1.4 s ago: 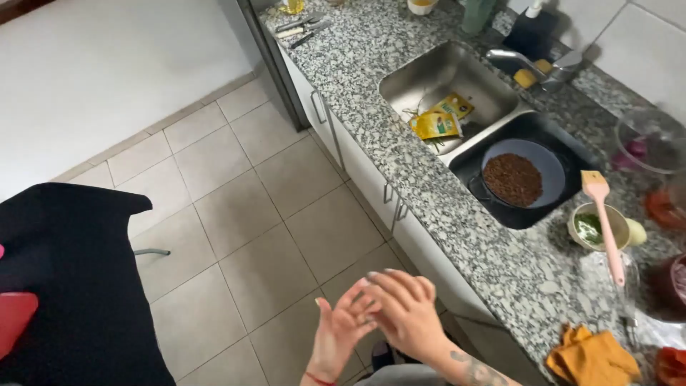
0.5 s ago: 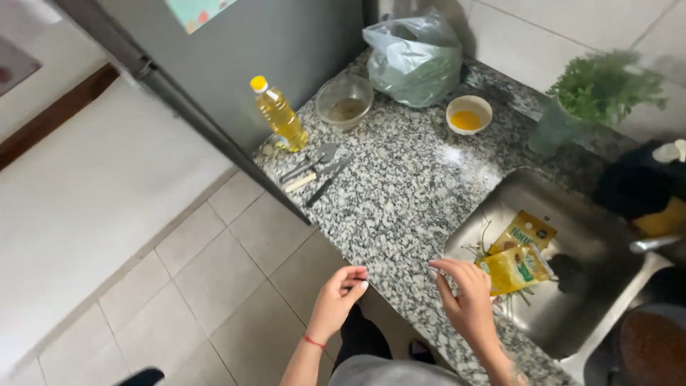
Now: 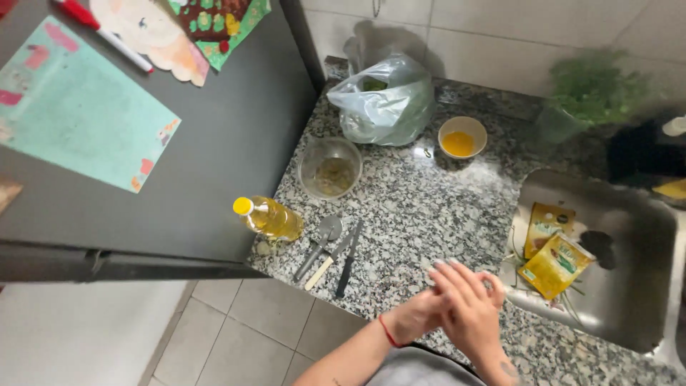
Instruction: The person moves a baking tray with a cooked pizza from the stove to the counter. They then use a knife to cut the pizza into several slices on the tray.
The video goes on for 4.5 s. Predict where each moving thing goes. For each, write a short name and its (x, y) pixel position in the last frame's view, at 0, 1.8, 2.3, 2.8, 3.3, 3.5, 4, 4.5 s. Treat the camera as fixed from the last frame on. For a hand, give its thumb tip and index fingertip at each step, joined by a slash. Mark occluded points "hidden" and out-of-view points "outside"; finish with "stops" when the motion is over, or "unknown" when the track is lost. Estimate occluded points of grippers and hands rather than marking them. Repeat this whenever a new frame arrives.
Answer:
left hand: (456, 299)/(476, 278) outside outside outside outside outside outside outside
right hand: (449, 295)/(442, 273) outside outside outside unknown

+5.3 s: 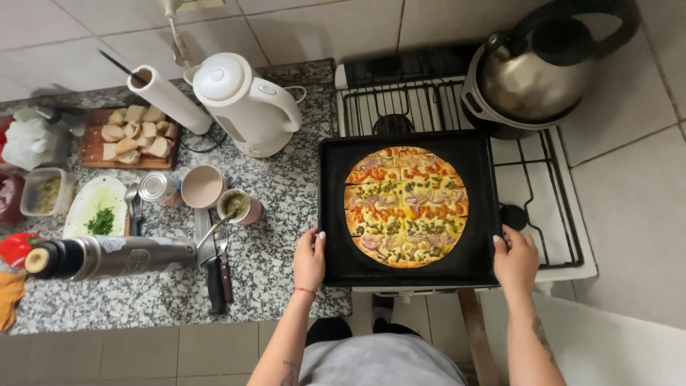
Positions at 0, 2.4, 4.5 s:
black baking tray: (408, 210) outside hidden
round pizza: (405, 207) outside hidden
left hand: (321, 233)/(318, 227) outside outside
right hand: (497, 236)/(505, 226) (28, 296)/(31, 275) unknown

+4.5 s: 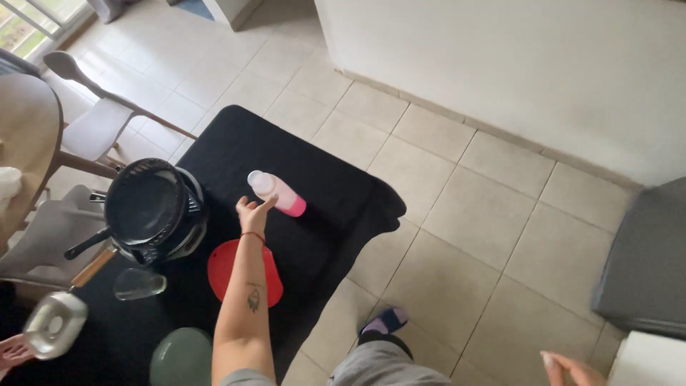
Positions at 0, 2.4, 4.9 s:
bottle of pink liquid: (277, 194) outside hidden
white cabinet door: (654, 362) outside outside
left hand: (276, 200)/(247, 198) outside outside

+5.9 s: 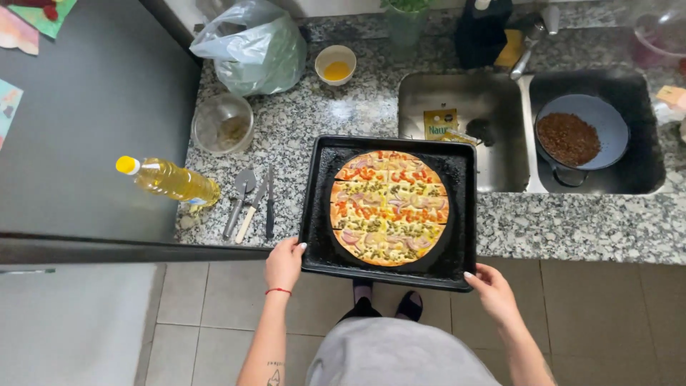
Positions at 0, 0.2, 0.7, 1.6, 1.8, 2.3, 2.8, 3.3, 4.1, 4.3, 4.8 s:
black baking tray: (389, 212) (378, 203) stops
round pizza: (389, 208) (377, 201) (373, 201) (376, 201) stops
left hand: (303, 245)/(300, 242) (290, 236)/(285, 228) (335, 211)/(331, 194) (327, 228)/(327, 219) (329, 230)/(329, 222) (331, 231)/(333, 222) (332, 233)/(335, 223) (334, 232)/(336, 223) (329, 227)/(315, 213) (328, 217)/(308, 209) (332, 198)/(327, 198)
right hand: (463, 275)/(473, 266) (451, 264)/(464, 256) (417, 197)/(436, 184) (415, 189)/(426, 184) (412, 189)/(420, 182) (414, 196)/(422, 178) (417, 197)/(422, 187) (426, 191)/(420, 187) (424, 199)/(425, 200) (417, 212)/(422, 210) (425, 207)/(422, 210)

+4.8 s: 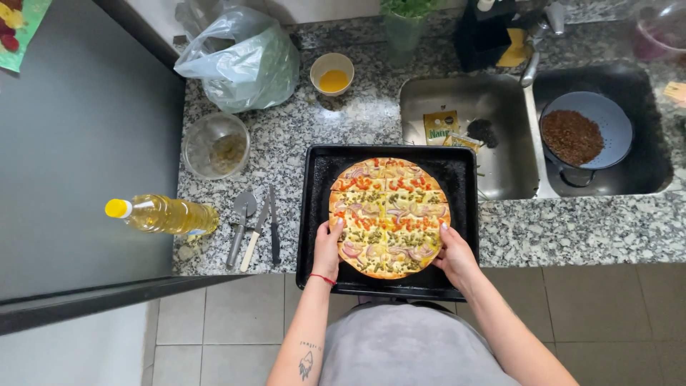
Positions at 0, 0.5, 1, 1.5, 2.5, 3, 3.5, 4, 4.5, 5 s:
left hand: (343, 220)/(336, 218) (342, 206)/(339, 202) (351, 189)/(347, 182) (355, 187)/(354, 176) (366, 176)/(358, 175) (382, 184)/(382, 175) (383, 189)/(384, 181) stops
right hand: (441, 224)/(435, 224) (444, 215)/(441, 215) (445, 205)/(438, 204) (444, 200)/(435, 197) (405, 174)/(411, 166) (401, 168)/(396, 173) (392, 180)/(390, 180) (385, 188)/(384, 181) (385, 186)/(385, 181) (396, 189)/(390, 181)

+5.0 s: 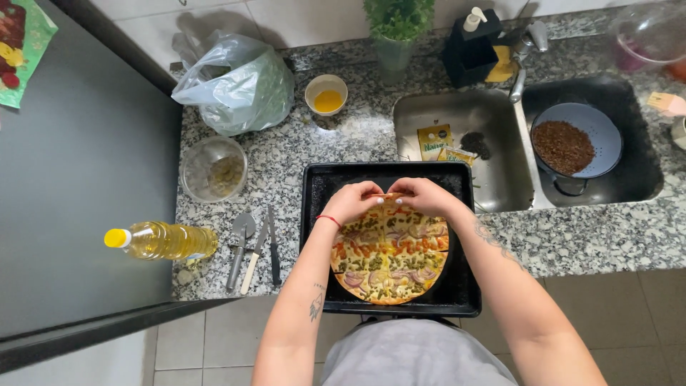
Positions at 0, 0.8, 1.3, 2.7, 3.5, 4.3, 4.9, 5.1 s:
left hand: (382, 205)/(382, 197) (375, 208)/(381, 197) (378, 202)/(378, 192) (351, 197)/(348, 184) (356, 219)/(345, 213) (346, 215)/(344, 211) stops

